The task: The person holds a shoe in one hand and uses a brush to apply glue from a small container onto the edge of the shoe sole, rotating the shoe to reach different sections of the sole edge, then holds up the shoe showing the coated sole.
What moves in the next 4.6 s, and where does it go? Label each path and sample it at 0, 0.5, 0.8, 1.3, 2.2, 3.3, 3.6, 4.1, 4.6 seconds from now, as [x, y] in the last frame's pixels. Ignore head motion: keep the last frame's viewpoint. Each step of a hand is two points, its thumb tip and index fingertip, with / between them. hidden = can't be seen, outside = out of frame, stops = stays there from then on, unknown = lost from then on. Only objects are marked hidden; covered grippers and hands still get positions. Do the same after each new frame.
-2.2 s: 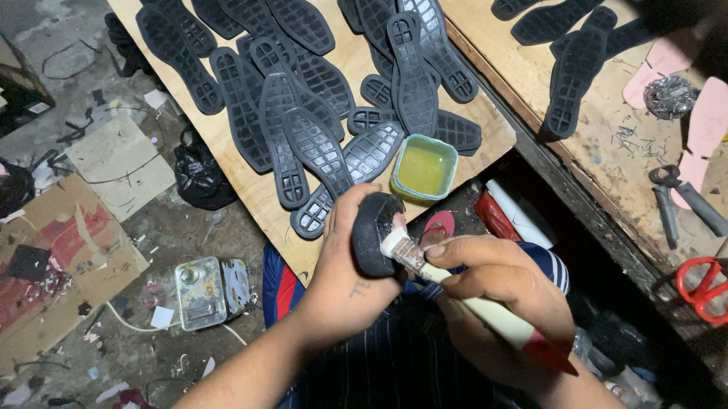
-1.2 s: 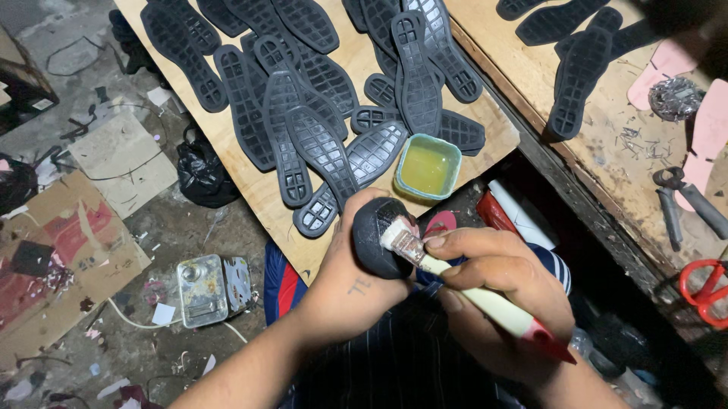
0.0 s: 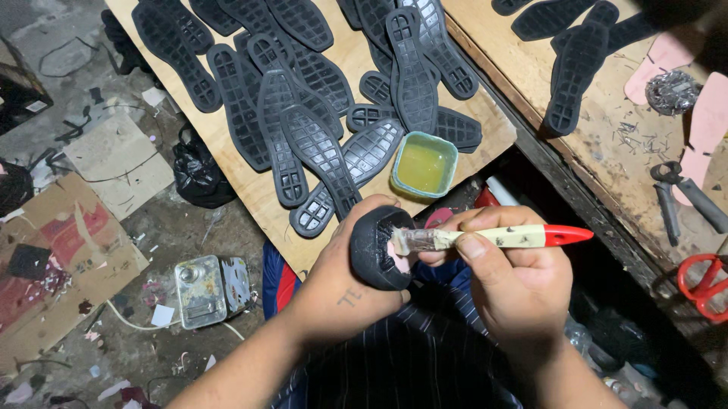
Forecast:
black shoe with brown-trimmed strap and pink underside: [381, 248] [392, 238] [388, 234] [391, 239] [391, 237] [360, 225] [338, 224] [342, 211] [397, 225]
cream glue brush with red tip: [491, 239] [494, 260] [500, 278] [521, 240] [501, 270] [494, 194] [441, 167] [470, 194] [534, 173]
left hand: [405, 297]/[392, 203] [416, 300]/[391, 177] [414, 296]/[388, 171] [409, 299]/[394, 179] [412, 296]/[393, 178] [372, 257]/[348, 177] [284, 190]/[335, 183] [317, 211]/[343, 161] [388, 261]/[397, 167]
right hand: [470, 243]/[468, 224] [465, 262]/[472, 238] [464, 271]/[466, 253] [495, 254]/[488, 234] [458, 264]/[471, 246] [472, 204]/[470, 190] [431, 174]/[435, 163] [464, 194]/[463, 190] [519, 174]/[538, 155]

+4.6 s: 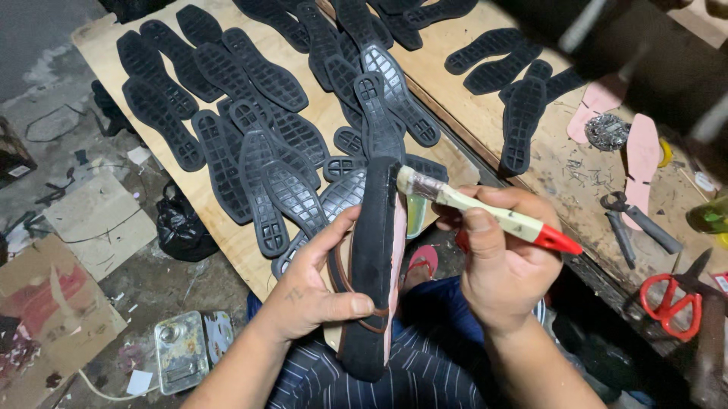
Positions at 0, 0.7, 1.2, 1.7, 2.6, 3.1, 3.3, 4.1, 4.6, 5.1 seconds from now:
cream glue brush with red tip: [488, 212] [508, 222] [503, 226] [490, 235] [482, 241] [476, 246] [473, 248] [472, 261] [480, 213] [442, 270]
left hand: [365, 303]/[370, 212] [367, 318]/[370, 222] [368, 320]/[368, 224] [366, 317]/[366, 220] [366, 313]/[366, 220] [368, 310]/[365, 220] [368, 309]/[365, 220] [366, 296]/[363, 207] [363, 304]/[369, 214] [376, 288]/[373, 202]
right hand: [476, 214]/[489, 196] [490, 224]/[500, 212] [486, 231]/[495, 213] [468, 242]/[479, 229] [455, 247]/[472, 228] [448, 251]/[462, 232] [444, 254]/[460, 235] [453, 257]/[460, 239] [472, 219]/[469, 203] [421, 262]/[436, 246]

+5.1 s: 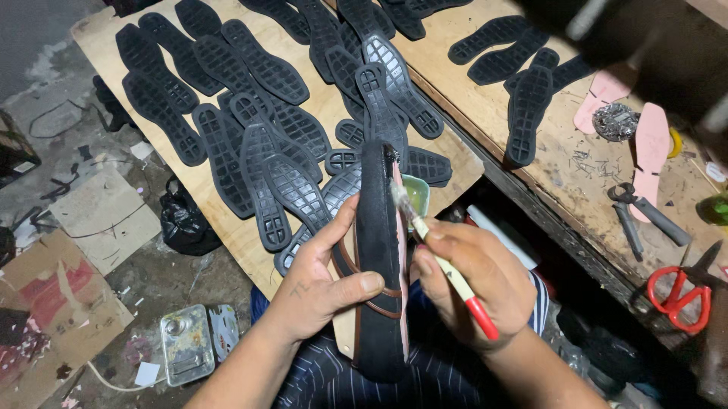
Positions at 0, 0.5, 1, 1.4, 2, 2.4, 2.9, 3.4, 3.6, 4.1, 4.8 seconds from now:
cream glue brush with red tip: [445, 264] [506, 208] [510, 210] [498, 221] [485, 262] [503, 227] [490, 238] [479, 270] [500, 248] [494, 222] [483, 245]
left hand: [379, 282]/[376, 195] [363, 290]/[382, 204] [380, 295]/[386, 209] [382, 294]/[382, 205] [375, 281]/[373, 199] [384, 294]/[383, 209] [383, 286]/[377, 205] [374, 271]/[373, 203] [378, 281]/[379, 207] [383, 288]/[382, 209] [378, 267]/[377, 207]
right hand: [424, 256]/[439, 240] [469, 211]/[475, 194] [469, 209]/[475, 190] [458, 219]/[460, 200] [446, 263]/[445, 243] [462, 229]/[466, 209] [451, 237]/[452, 219] [443, 271]/[441, 254] [460, 253]/[461, 237] [455, 227]/[459, 208] [450, 249]/[447, 234]

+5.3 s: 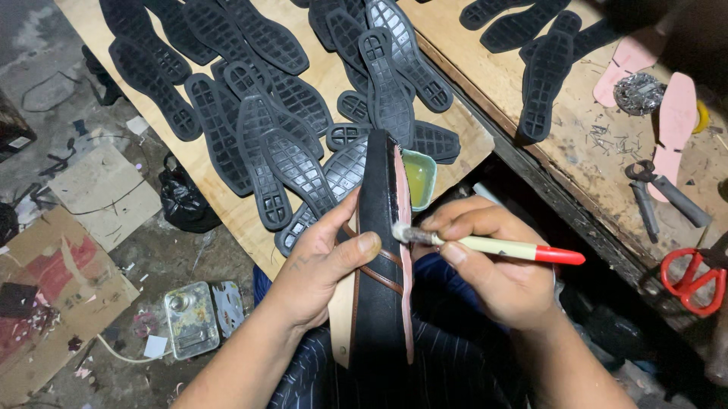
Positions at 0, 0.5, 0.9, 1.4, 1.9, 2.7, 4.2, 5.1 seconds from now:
black shoe with brown-trimmed strap and pink underside: [378, 248] [382, 250] [380, 249] [379, 244] [378, 241] [374, 245] [336, 222] [363, 217]
cream glue brush with red tip: [488, 245] [491, 224] [487, 236] [484, 246] [490, 260] [499, 249] [475, 202] [473, 234]
left hand: [375, 240]/[382, 182] [381, 249]/[387, 186] [375, 240]/[384, 183] [370, 231]/[384, 183] [369, 231]/[379, 181] [364, 230]/[384, 185] [294, 227]/[329, 202] [350, 248]/[337, 197]
right hand: [452, 253]/[450, 239] [452, 224]/[455, 208] [450, 239]/[450, 224] [447, 249]/[446, 235] [450, 261]/[451, 245] [451, 252]/[457, 240] [463, 202]/[457, 196] [453, 236]/[449, 221]

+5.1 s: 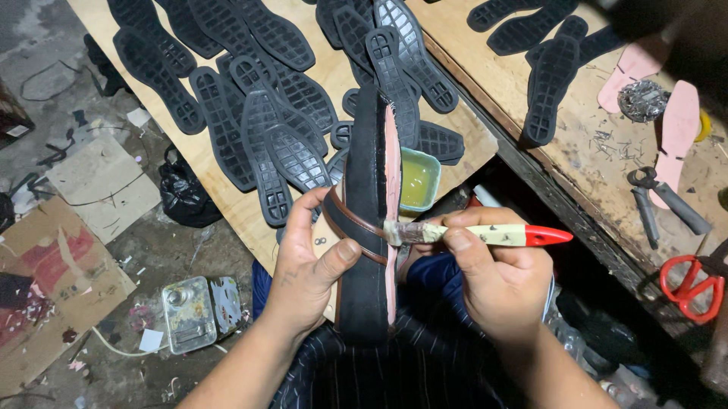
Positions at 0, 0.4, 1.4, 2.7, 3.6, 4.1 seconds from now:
black shoe with brown-trimmed strap and pink underside: [367, 216] [370, 226] [373, 234] [371, 229] [373, 225] [374, 224]
cream glue brush with red tip: [478, 235] [474, 264] [485, 259] [469, 294] [481, 273] [498, 255]
left hand: [354, 247]/[341, 195] [346, 236]/[350, 206] [351, 232]/[361, 211] [346, 220]/[354, 210] [353, 221]/[356, 207] [359, 223]/[356, 202]
right hand: [457, 236]/[454, 222] [445, 266]/[442, 251] [453, 259]/[457, 243] [436, 282]/[445, 271] [445, 268]/[459, 253] [465, 259]/[477, 242]

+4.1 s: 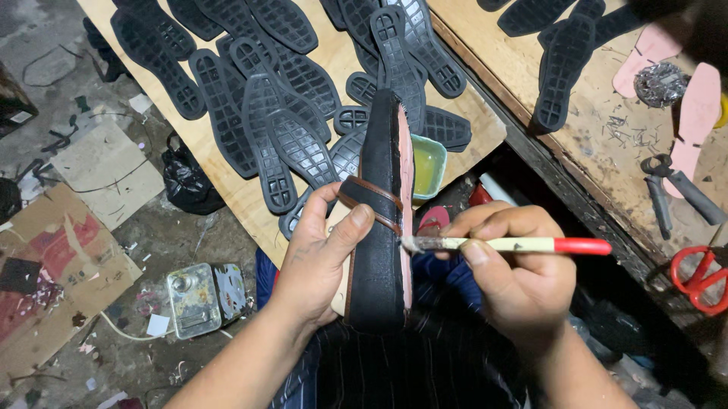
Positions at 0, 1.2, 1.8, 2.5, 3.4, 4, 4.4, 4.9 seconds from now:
black shoe with brown-trimmed strap and pink underside: [378, 211] [370, 194] [371, 190] [373, 193] [373, 186] stops
cream glue brush with red tip: [505, 244] [495, 283] [482, 262] [478, 263] [478, 256] [477, 273] [486, 267] [476, 268]
left hand: [362, 210]/[359, 189] [355, 198]/[346, 172] [356, 192]/[351, 169] [355, 188]/[353, 172] [354, 179]/[356, 162] [344, 170]/[355, 163] stops
right hand: [470, 248]/[483, 230] [452, 275]/[464, 266] [451, 262]/[460, 249] [447, 260]/[461, 241] [451, 258]/[460, 239] [446, 274]/[457, 256] [454, 267]/[468, 249] [446, 270]/[457, 252]

